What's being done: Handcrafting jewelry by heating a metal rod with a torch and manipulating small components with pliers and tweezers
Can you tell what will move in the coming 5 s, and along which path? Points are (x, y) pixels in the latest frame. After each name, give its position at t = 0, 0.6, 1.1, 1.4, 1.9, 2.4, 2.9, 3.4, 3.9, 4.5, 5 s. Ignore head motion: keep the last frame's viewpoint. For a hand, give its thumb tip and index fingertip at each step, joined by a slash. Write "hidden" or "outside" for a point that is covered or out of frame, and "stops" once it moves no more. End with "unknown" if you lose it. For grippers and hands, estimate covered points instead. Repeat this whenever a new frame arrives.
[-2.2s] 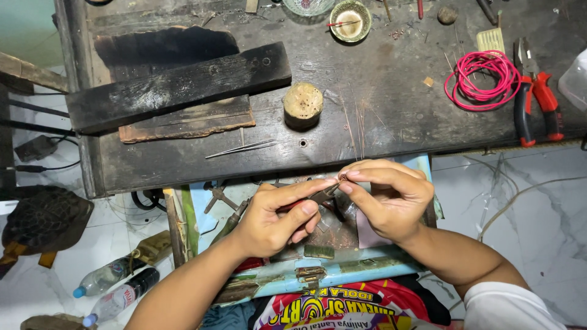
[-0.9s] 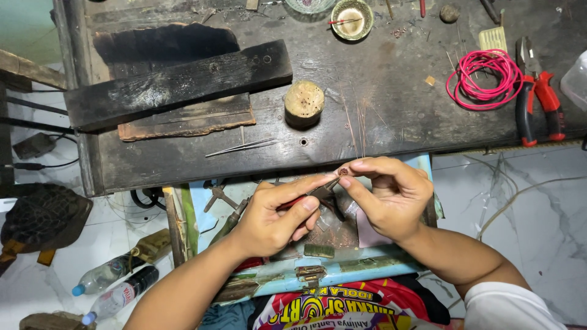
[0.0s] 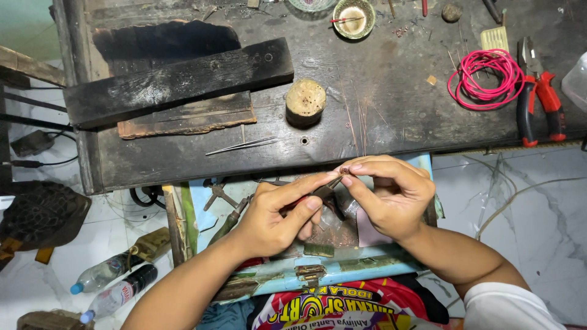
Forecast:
small red-handled pliers: (309, 195) (290, 190) (295, 195) (292, 191) (269, 155) (271, 146) (312, 195) (342, 231) (341, 235) (338, 230) (338, 230)
small coiled copper wire ornament: (344, 171) (323, 192) (320, 193) (319, 190) hidden hidden hidden hidden hidden hidden hidden
left hand: (316, 200)/(334, 178) (315, 194)/(313, 187) (316, 193)/(318, 193) (313, 189)/(315, 189) (288, 155)/(291, 148) (289, 149)/(291, 140) (322, 204)/(332, 192) (335, 243)/(341, 231) (341, 235)/(341, 228) (316, 169)/(320, 165) (311, 164)/(316, 161)
right hand: (345, 179)/(357, 174) (320, 198)/(330, 193) (316, 199)/(326, 195) (321, 196)/(327, 192) (340, 150)/(340, 138) (380, 108)/(388, 95) (397, 139)/(399, 122) (395, 133)/(401, 113) (392, 132)/(399, 114) (375, 132)/(383, 117) (390, 139)/(397, 128)

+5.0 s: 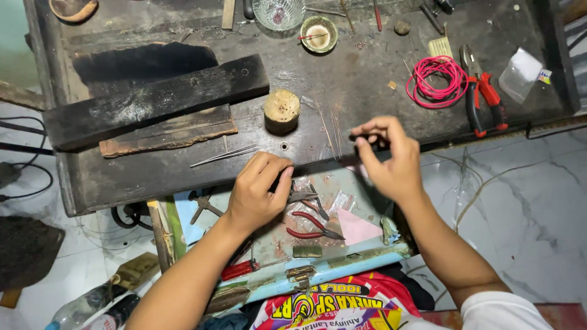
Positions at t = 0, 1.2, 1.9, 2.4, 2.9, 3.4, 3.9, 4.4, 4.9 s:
left hand: (291, 167)/(295, 164) (295, 167)/(298, 161) (305, 174)/(309, 157) (330, 178)/(335, 148) (326, 174)/(327, 147) (326, 174)/(337, 141) (326, 175)/(337, 144) (325, 171)/(331, 144) (325, 171)/(328, 147)
right hand: (360, 139)/(365, 129) (347, 156)/(355, 136) (340, 166)/(343, 136) (340, 163)/(345, 138) (338, 160)/(345, 136) (341, 159)/(361, 129) (337, 156)/(360, 124) (336, 156)/(361, 127) (333, 160)/(347, 137)

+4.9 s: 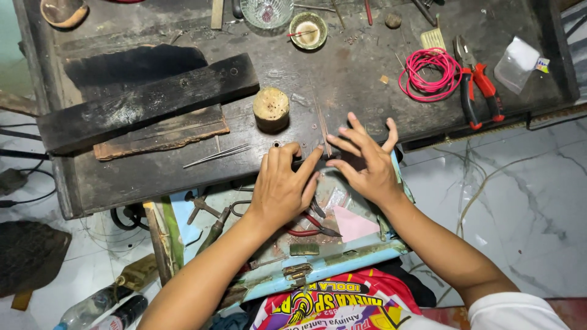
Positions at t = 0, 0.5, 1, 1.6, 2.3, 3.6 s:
bunch of thin straight copper wires: (324, 128) (323, 125) (331, 205) (332, 219) (262, 172) (264, 166)
left hand: (318, 170)/(320, 147) (314, 167)/(312, 151) (325, 203)/(326, 192) (331, 225)/(332, 219) (262, 165)/(265, 164) (265, 161)/(268, 160)
right hand: (326, 159)/(338, 135) (328, 154)/(329, 141) (341, 188)/(353, 197) (336, 225)/(351, 223) (364, 184)/(361, 166) (332, 153)/(333, 134)

